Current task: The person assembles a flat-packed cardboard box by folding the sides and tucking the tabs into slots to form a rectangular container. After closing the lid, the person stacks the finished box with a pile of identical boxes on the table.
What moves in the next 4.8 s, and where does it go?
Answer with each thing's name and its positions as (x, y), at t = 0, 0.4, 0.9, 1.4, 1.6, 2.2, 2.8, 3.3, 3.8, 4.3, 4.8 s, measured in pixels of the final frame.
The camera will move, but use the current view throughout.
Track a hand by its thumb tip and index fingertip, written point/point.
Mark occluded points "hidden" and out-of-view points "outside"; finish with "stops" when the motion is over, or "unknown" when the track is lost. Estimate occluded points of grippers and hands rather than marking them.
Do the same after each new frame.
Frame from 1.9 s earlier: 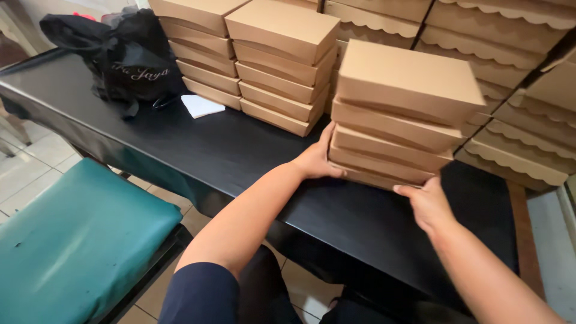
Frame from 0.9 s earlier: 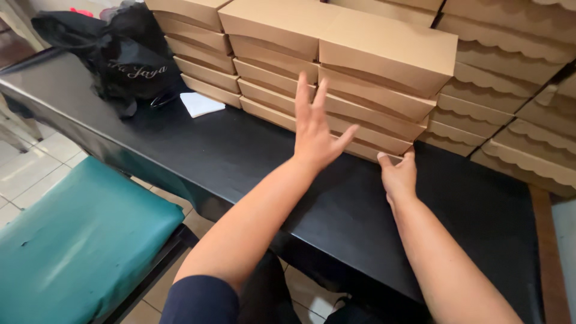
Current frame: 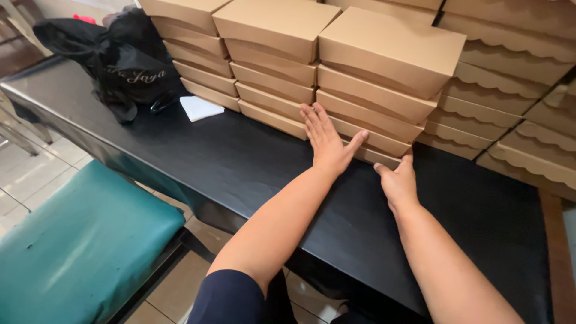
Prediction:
stack of five brown cardboard boxes: (376, 95) (375, 91) (383, 92) (380, 93) (380, 92) (389, 94) (389, 102) (390, 103) (358, 97) (349, 107) (349, 107)
left hand: (366, 135)/(313, 104) (372, 150)/(312, 107) (370, 149)/(312, 108) (370, 151)/(314, 108) (370, 151)/(313, 107) (323, 112)/(278, 100) (150, 6)/(113, 18) (162, 5)/(124, 9) (135, 6)/(133, 8) (388, 241)/(389, 214) (375, 252)/(376, 220)
right hand: (376, 163)/(399, 143) (428, 106)/(477, 77) (438, 81)/(470, 49) (393, 105)/(411, 84) (395, 109)/(416, 83) (381, 150)/(418, 126) (378, 153)/(409, 132) (374, 152)/(402, 130) (374, 153)/(414, 129) (422, 165)/(458, 152) outside

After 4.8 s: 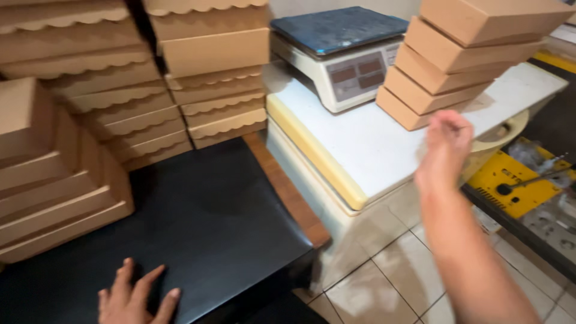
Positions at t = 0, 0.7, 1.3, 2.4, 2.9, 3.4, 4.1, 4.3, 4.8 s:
stack of five brown cardboard boxes: (459, 59) (462, 50) (437, 71) (412, 100) (362, 106) (261, 150) (183, 177) (163, 184) (173, 174)
left hand: (177, 294)/(157, 269) (178, 276)/(155, 264) (385, 102)/(380, 104) (384, 114)/(353, 112) (324, 142)/(287, 126) (235, 208)/(206, 188) (181, 235)/(142, 213) (172, 240)/(139, 215) (156, 245)/(115, 219)
right hand: (433, 127)/(447, 115) (504, 70)/(480, 69) (508, 80)/(474, 78) (484, 97)/(468, 91) (439, 107)/(415, 89) (325, 161)/(319, 145) (232, 201)/(252, 161) (229, 213)/(244, 174) (231, 210)/(232, 184)

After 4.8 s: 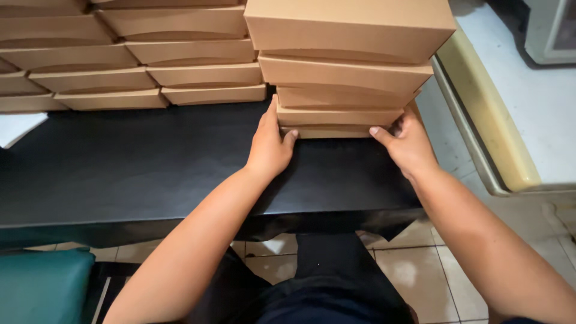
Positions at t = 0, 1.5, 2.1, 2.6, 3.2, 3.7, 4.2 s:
stack of five brown cardboard boxes: (347, 67) (339, 26) stops
left hand: (295, 133)/(273, 94) (298, 110)/(283, 89) (292, 104)/(265, 72) (291, 88)/(252, 47) (304, 77)/(260, 25) (301, 92)/(284, 39) (312, 112)/(302, 59)
right hand: (372, 131)/(383, 104) (411, 61)/(429, 39) (403, 27)/(406, 14) (396, 37)/(403, 13) (399, 29)/(400, 17) (385, 51)/(403, 18) (369, 64)/(390, 30)

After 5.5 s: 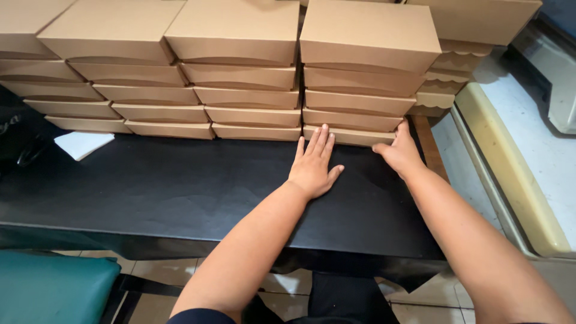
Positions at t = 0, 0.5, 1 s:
stack of five brown cardboard boxes: (363, 77) (366, 80) (375, 77)
left hand: (342, 167)/(330, 134) (339, 161)/(330, 131) (335, 154)/(326, 126)
right hand: (374, 146)/(389, 116) (424, 106)/(401, 105) (428, 111)/(408, 104)

